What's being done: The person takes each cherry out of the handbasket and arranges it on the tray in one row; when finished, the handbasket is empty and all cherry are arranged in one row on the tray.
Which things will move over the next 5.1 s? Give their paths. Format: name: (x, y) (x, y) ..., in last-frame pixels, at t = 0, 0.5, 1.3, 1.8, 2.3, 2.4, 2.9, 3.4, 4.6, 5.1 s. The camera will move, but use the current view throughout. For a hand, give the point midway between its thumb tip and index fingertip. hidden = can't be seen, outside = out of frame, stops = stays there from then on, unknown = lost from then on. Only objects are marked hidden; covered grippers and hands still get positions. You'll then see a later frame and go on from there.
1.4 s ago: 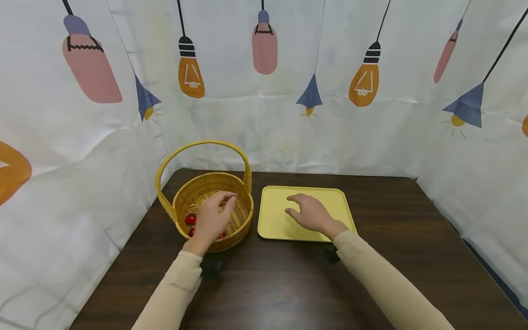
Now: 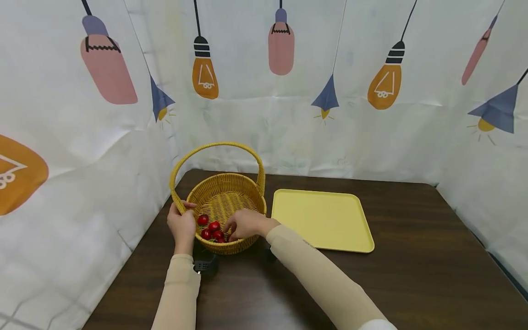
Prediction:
dark red cherry: (232, 232) (231, 226) (263, 199) (287, 192) (288, 205) (286, 207) (283, 213) (277, 214) stops
right hand: (217, 239) (216, 232) (254, 200) (278, 193) (279, 205) (277, 208) (275, 215) (269, 217) (265, 203) (221, 221)

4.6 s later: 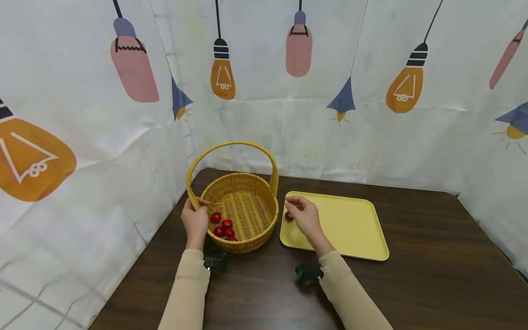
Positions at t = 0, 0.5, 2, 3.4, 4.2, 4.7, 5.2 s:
red cherry: (229, 233) (229, 233) (231, 233) (310, 203) (303, 215) stops
right hand: (277, 204) (233, 219) (217, 231) (300, 203) (296, 216) (292, 218) (291, 218)

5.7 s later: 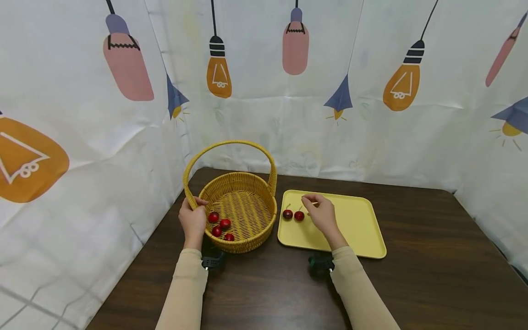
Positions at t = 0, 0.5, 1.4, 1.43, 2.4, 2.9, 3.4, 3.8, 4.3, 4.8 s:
red cherry: (229, 237) (229, 237) hidden hidden (243, 219) (279, 205) (313, 199) (316, 209) (313, 213) (311, 216)
right hand: (295, 200) (249, 216) (219, 242) (219, 243) (230, 220) (266, 207) (304, 201) (309, 209) (303, 214) (301, 217)

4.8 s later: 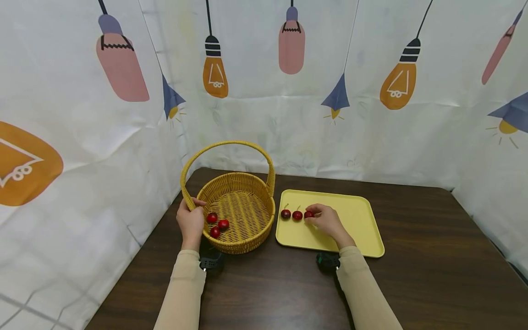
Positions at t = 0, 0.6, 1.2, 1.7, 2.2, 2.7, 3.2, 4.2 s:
red cherry: (224, 225) (224, 225) (224, 225) (224, 225) (224, 225) (225, 227) (230, 222) (283, 205)
right hand: (299, 217) (298, 217) (306, 203) (253, 214) (217, 227) (214, 233) (218, 229) (272, 209)

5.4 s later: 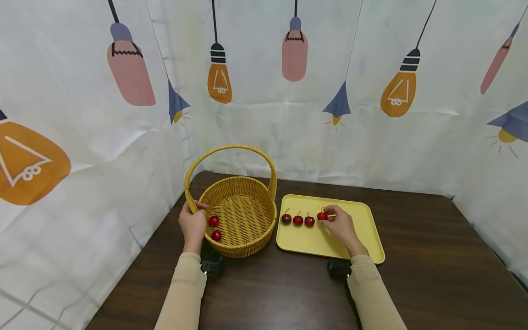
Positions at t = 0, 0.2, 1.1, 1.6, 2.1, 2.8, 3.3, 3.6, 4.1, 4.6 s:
red cherry: (216, 236) (216, 236) (216, 236) (216, 236) (216, 236) (216, 236) (218, 235) (221, 234) (227, 234) (229, 224)
right hand: (315, 218) (315, 219) (314, 223) (317, 211) (267, 218) (216, 232) (206, 240) (209, 240) (215, 240) (217, 228)

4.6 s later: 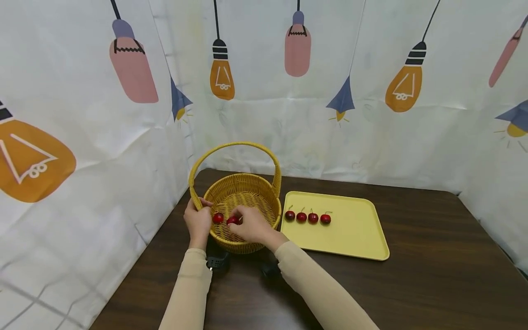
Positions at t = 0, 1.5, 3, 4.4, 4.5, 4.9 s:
red cherry: (233, 221) (332, 203) (337, 219) (338, 220) (338, 221) hidden
right hand: (221, 225) (322, 205) (330, 223) (332, 219) (335, 215) (310, 206)

